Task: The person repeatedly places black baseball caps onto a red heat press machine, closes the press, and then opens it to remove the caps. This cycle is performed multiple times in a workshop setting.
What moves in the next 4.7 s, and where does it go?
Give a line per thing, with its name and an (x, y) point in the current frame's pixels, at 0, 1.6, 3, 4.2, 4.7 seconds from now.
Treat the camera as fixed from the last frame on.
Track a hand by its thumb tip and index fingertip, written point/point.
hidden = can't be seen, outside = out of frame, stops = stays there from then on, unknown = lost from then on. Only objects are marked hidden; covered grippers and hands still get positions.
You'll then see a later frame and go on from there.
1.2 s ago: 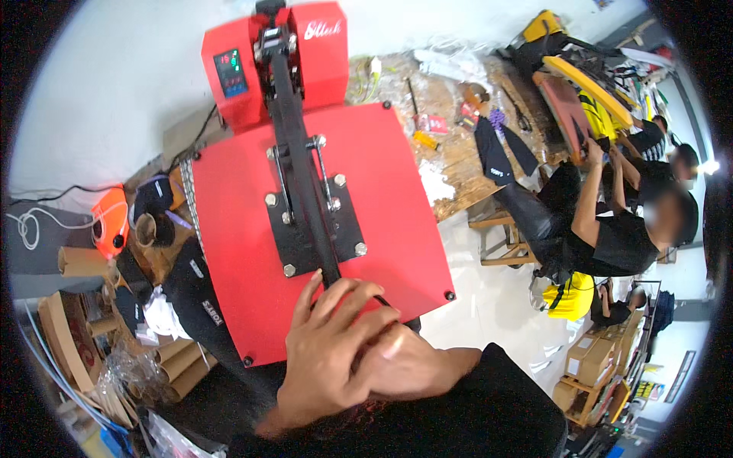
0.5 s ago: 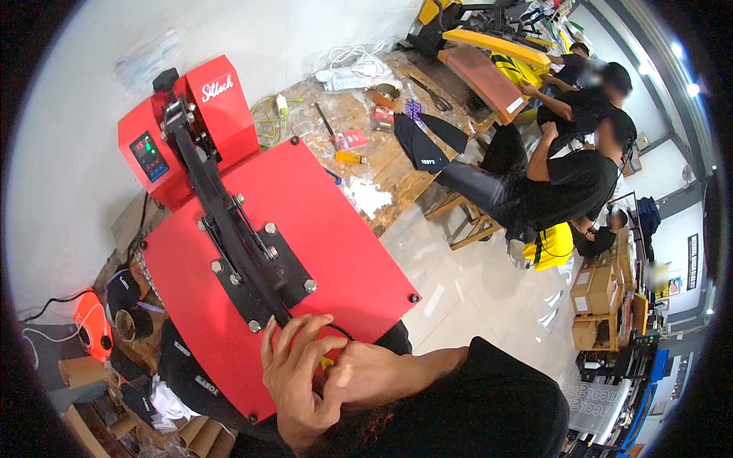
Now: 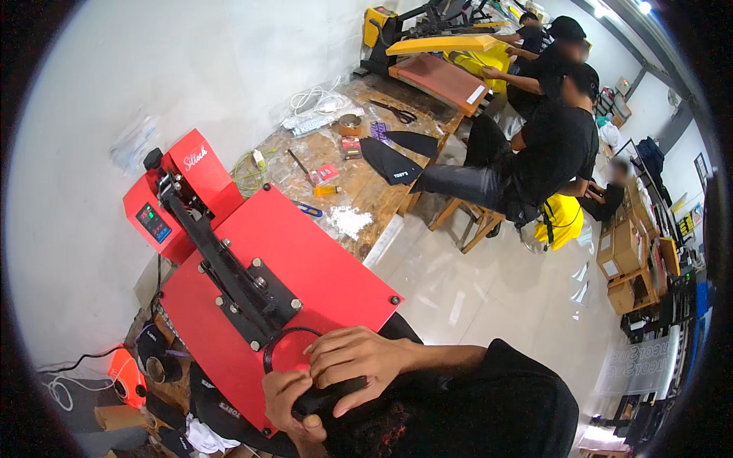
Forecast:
red heat press lid with black handle: (266, 300) hidden (208, 309) stops
black cap panel with TOBY'S logo: hidden (243, 361) (255, 336) (224, 419) (217, 422)
left hand: (313, 407)/(308, 378) (272, 409)/(258, 394) (266, 359)/(257, 351) (206, 424)/(208, 424) (224, 449)/(211, 446)

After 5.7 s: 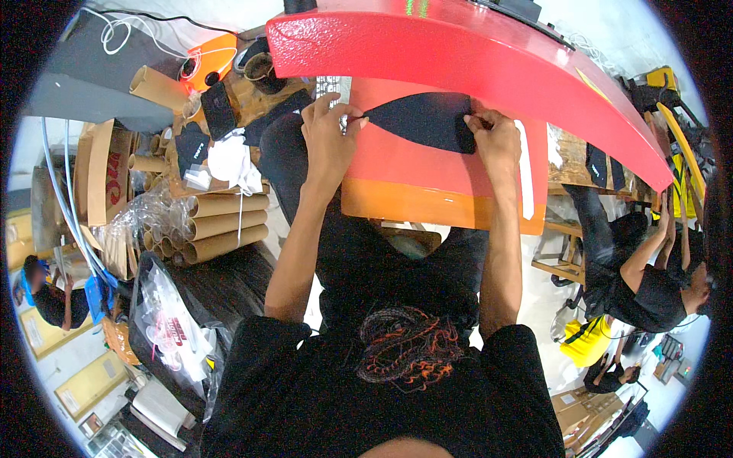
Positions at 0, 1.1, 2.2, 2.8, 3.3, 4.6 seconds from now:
left hand: (361, 123)/(355, 113) (362, 128)/(360, 121) (409, 85)/(402, 93) (377, 101)/(365, 102) (378, 104)/(369, 104) (364, 123)/(362, 106)
right hand: (468, 118)/(478, 119) (394, 127)/(398, 113) (495, 119)/(492, 115) (510, 145)/(505, 144) (481, 123)/(482, 121) (486, 131)/(488, 126)

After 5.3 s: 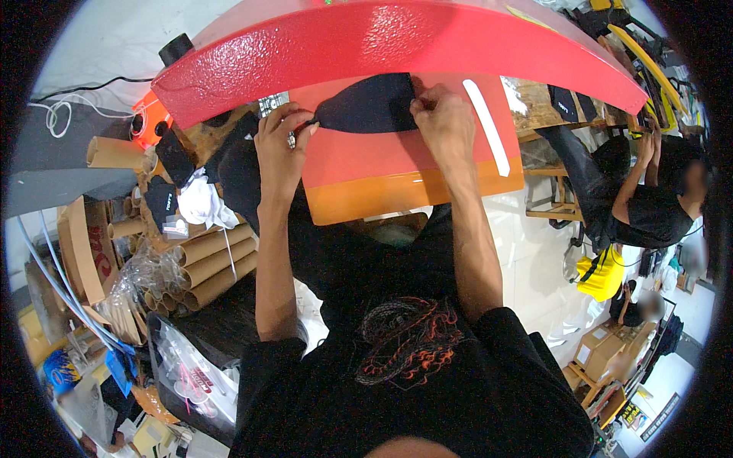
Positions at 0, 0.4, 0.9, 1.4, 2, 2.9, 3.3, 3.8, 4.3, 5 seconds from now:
black triangular cap panel: (372, 106) (374, 105) (376, 106) (393, 104) (396, 103) (401, 109) stops
left hand: (313, 129)/(307, 117) (309, 128)/(304, 118) (310, 129)/(303, 117) (323, 123)/(315, 105) (337, 125)/(327, 107) (320, 123)/(307, 103) (400, 237)/(400, 226) (420, 368)/(416, 361) (402, 369)/(397, 365) (419, 316)/(422, 304)
right hand: (417, 104)/(424, 98) (418, 105)/(426, 89) (412, 105)/(422, 106) (429, 101)/(434, 99) (448, 112)/(449, 106) (502, 138)/(507, 136) (515, 123)/(518, 123) (497, 87)/(499, 78) (493, 82)/(494, 72) (499, 82)/(501, 82)

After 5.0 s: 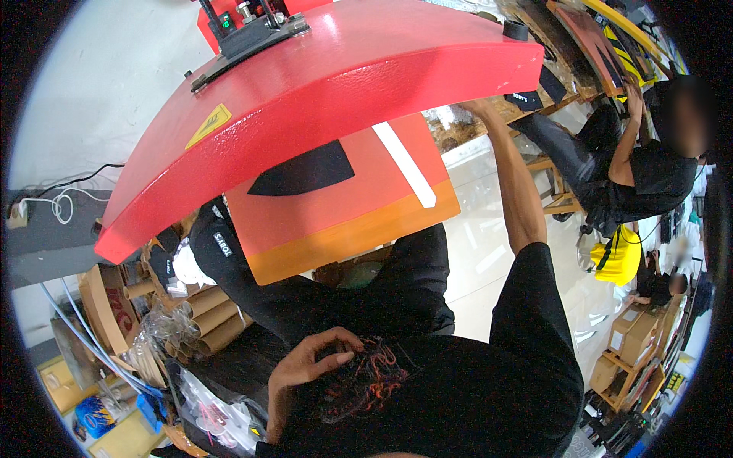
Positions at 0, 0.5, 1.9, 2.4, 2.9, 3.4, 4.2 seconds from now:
left hand: (353, 358)/(361, 346) (357, 343)/(362, 330) (350, 313)/(353, 304) (353, 313)/(356, 303) (309, 263)/(310, 250) (304, 182)/(309, 164) (314, 202)/(326, 171)
right hand: (442, 92)/(444, 91) (460, 90)/(459, 82) (467, 92)/(473, 81) (462, 97)/(465, 86) (474, 69)/(474, 62) (328, 140)/(329, 138) (388, 147)/(401, 142)

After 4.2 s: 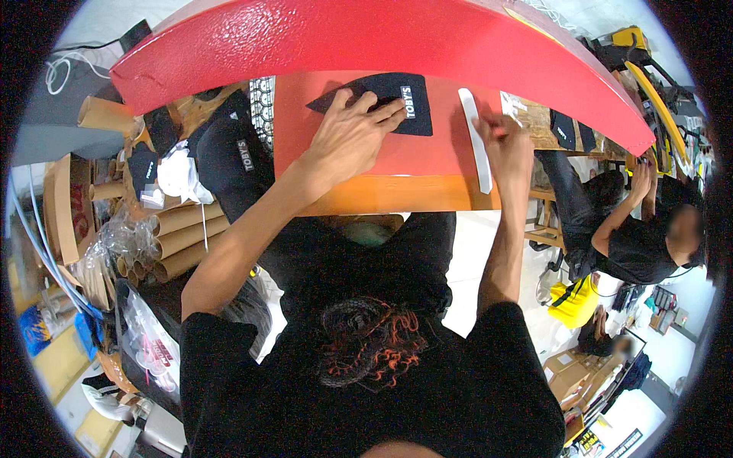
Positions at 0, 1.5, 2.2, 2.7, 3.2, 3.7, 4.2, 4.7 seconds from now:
long white guide strip: (476, 140) (422, 122) (421, 120) (424, 118) (422, 116) (421, 117) (423, 117) (469, 109)
right hand: (469, 120)/(478, 121) (437, 148)/(430, 126) (437, 146)/(431, 127) (439, 144)/(432, 126) (439, 146)/(432, 128) (436, 144)/(431, 126) (442, 148)/(436, 129) (454, 131)/(455, 123)

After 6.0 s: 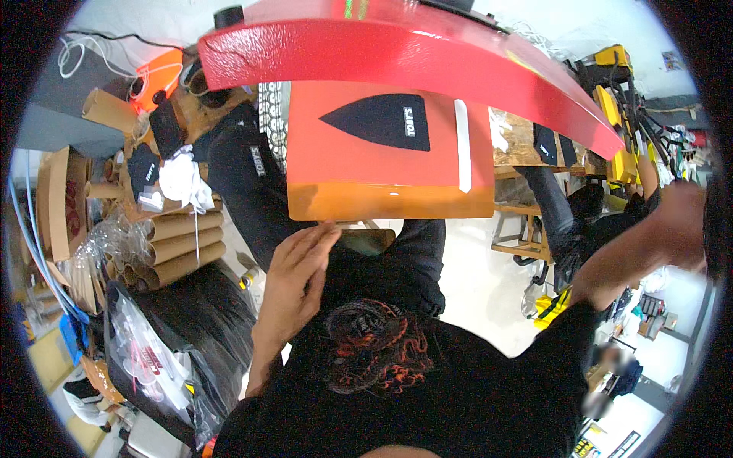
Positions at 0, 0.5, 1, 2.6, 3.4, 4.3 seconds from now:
red heat press lid with black handle: (412, 52) (425, 61) (395, 98) (481, 88) (438, 42) (400, 62)
black triangular cap panel: (383, 120) (383, 120) (383, 120) (383, 120) (383, 120) (391, 134)
left hand: (320, 266)/(336, 229) (289, 353)/(321, 304) (535, 200)/(504, 181) (418, 236)/(423, 174) (359, 143)/(358, 122) (365, 143)/(362, 127)

